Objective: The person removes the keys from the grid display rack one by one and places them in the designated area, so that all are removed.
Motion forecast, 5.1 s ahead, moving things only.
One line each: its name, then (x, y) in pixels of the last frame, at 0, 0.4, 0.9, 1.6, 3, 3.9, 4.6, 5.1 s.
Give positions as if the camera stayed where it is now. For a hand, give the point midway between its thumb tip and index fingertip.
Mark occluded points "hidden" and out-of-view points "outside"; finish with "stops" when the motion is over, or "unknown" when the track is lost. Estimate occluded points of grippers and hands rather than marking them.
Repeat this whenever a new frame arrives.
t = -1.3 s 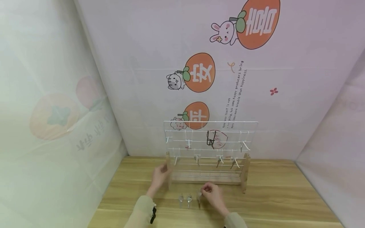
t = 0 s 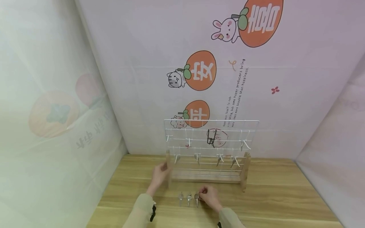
right hand: (203, 195) (204, 195) (204, 196) (209, 191) (233, 163) (252, 148) (250, 144) (248, 145)

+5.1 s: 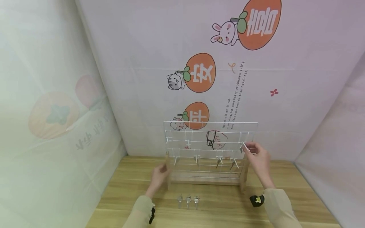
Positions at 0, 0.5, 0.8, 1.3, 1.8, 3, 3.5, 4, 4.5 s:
silver key: (242, 148) (241, 149) (241, 149) (241, 151) (242, 152) (246, 158) (240, 168) (232, 177) (225, 184)
right hand: (248, 146) (248, 147) (248, 147) (249, 149) (249, 149) (254, 155) (247, 164) (239, 174) (231, 182)

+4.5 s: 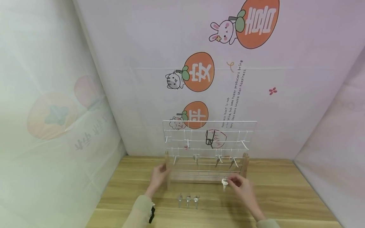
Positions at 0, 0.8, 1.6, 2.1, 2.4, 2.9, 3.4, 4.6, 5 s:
silver key: (224, 183) (214, 194) (208, 200) stops
right hand: (231, 181) (220, 191) (214, 196) (210, 196) (209, 196) (208, 196) (209, 197) (205, 185) (197, 176)

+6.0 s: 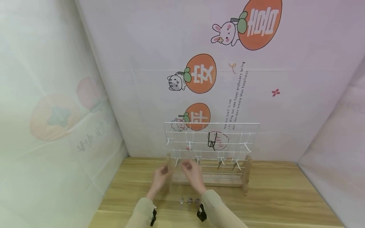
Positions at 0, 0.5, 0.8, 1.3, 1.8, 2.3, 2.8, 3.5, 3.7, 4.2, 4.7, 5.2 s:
silver key: (177, 163) (177, 163) (178, 163) (177, 164) (177, 166) (177, 169) (175, 171) (178, 176) (183, 178) (194, 186) (207, 193) (213, 201)
right hand: (185, 164) (183, 162) (182, 161) (181, 162) (182, 164) (181, 166) (181, 167) (185, 172) (188, 175) (200, 183) (214, 191) (219, 198)

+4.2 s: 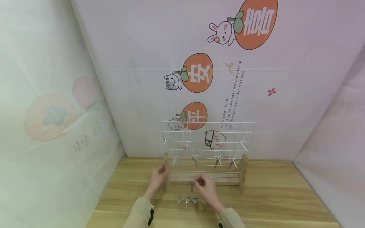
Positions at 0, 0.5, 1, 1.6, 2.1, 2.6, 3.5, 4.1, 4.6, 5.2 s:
silver key: (192, 185) (205, 192) (210, 199) (212, 201) stops
right hand: (198, 182) (211, 189) (216, 196) (219, 198) (219, 198) (219, 199) (219, 200) (217, 197) (214, 187) (206, 174)

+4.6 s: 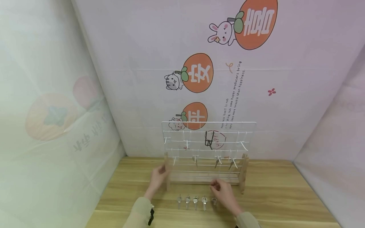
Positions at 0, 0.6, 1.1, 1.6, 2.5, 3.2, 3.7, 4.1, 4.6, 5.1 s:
silver key: (196, 163) (196, 163) (196, 163) (196, 163) (195, 163) (193, 163) (193, 165) (195, 168) (197, 174) (207, 184)
right hand: (214, 187) (206, 174) (201, 164) (200, 160) (200, 160) (199, 163) (199, 163) (199, 165) (202, 171) (212, 181)

